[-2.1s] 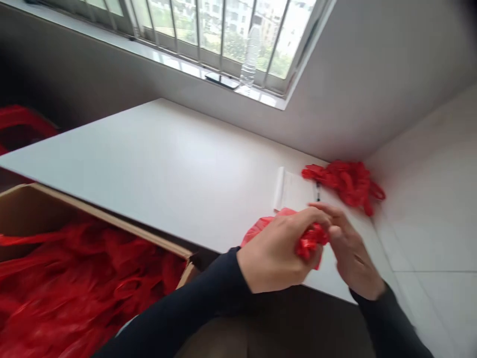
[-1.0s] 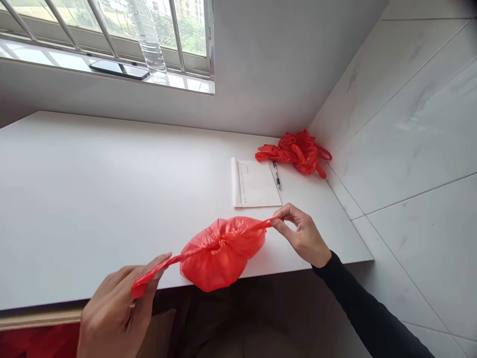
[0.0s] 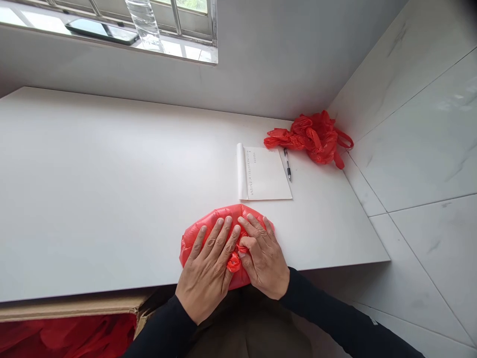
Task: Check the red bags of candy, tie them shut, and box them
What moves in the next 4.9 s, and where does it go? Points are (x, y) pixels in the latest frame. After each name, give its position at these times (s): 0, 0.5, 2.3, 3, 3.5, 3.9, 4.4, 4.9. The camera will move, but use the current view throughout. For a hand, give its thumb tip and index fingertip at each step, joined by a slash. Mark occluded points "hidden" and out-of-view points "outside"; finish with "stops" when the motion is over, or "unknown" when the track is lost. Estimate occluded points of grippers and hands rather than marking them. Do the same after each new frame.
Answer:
red plastic candy bag: (283, 140) (283, 140) (283, 140) (277, 135) (242, 230) (238, 251) (230, 248) (230, 243)
right hand: (244, 252)/(238, 247) (242, 250)/(237, 245) (268, 224)/(267, 222) (289, 134)/(287, 131) (265, 223)/(259, 224) (253, 252)/(253, 248) (247, 250)/(244, 235) (266, 235)/(264, 235)

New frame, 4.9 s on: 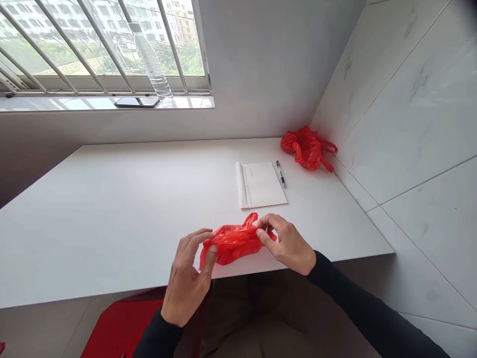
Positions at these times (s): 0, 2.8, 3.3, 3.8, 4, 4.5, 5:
red plastic candy bag: (233, 242) (188, 211) stops
ballpoint pen: (281, 174) hidden hidden (278, 170) (271, 170) (278, 170) (282, 177)

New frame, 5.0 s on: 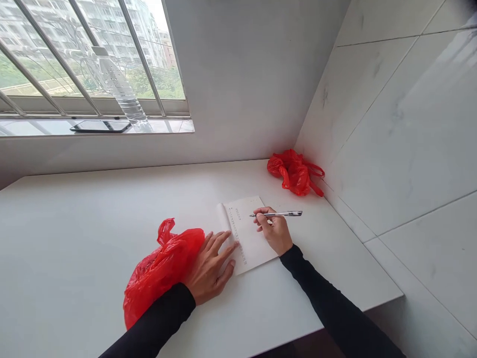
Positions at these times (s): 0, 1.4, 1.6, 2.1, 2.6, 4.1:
ballpoint pen: (277, 214) (293, 197) (294, 196) (294, 195) (265, 206) (263, 208)
right hand: (257, 213)/(254, 215) (277, 196)/(276, 198) (277, 196)/(276, 198) (278, 196)/(277, 198) (248, 209)/(246, 211) (247, 215)/(247, 218)

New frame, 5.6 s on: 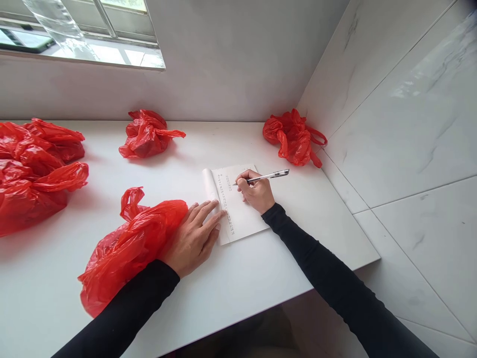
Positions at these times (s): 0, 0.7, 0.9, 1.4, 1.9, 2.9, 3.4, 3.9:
red plastic candy bag: (129, 250) (129, 250) (129, 250) (143, 244) (131, 236) (131, 236) (131, 236) (148, 235)
ballpoint pen: (262, 178) (273, 165) (276, 165) (275, 167) (275, 166) (278, 161) (277, 168) (284, 181)
bunch of tied red bags: (37, 172) (37, 172) (37, 172) (37, 172) outside (239, 139) stops
left hand: (215, 229)/(225, 214) (211, 231)/(224, 214) (209, 233)/(225, 215) (137, 230)/(128, 215) outside (189, 101)/(186, 111) (209, 120)/(203, 126) (121, 276)/(123, 261)
right hand: (240, 178)/(238, 185) (268, 173)/(269, 172) (272, 172)/(270, 171) (274, 176)/(272, 175) (269, 176)/(266, 176) (265, 169)/(260, 169) (260, 173)/(256, 176) (234, 199)/(228, 195)

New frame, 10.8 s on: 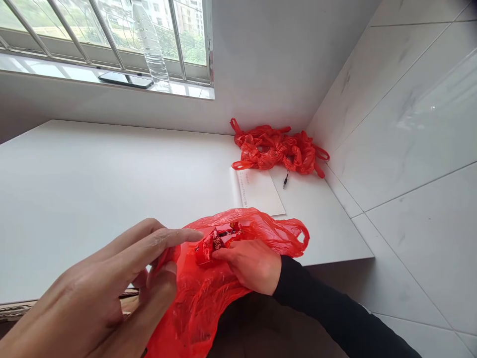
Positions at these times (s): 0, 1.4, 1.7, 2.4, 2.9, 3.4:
red plastic candy bag: (220, 264) (220, 252) (253, 249) (268, 238) (266, 256) (236, 237)
right hand: (230, 261)/(213, 256) (317, 219)/(313, 217) (307, 197)/(306, 196) (278, 167)/(272, 164) (269, 188)/(245, 155) (253, 211)/(254, 210)

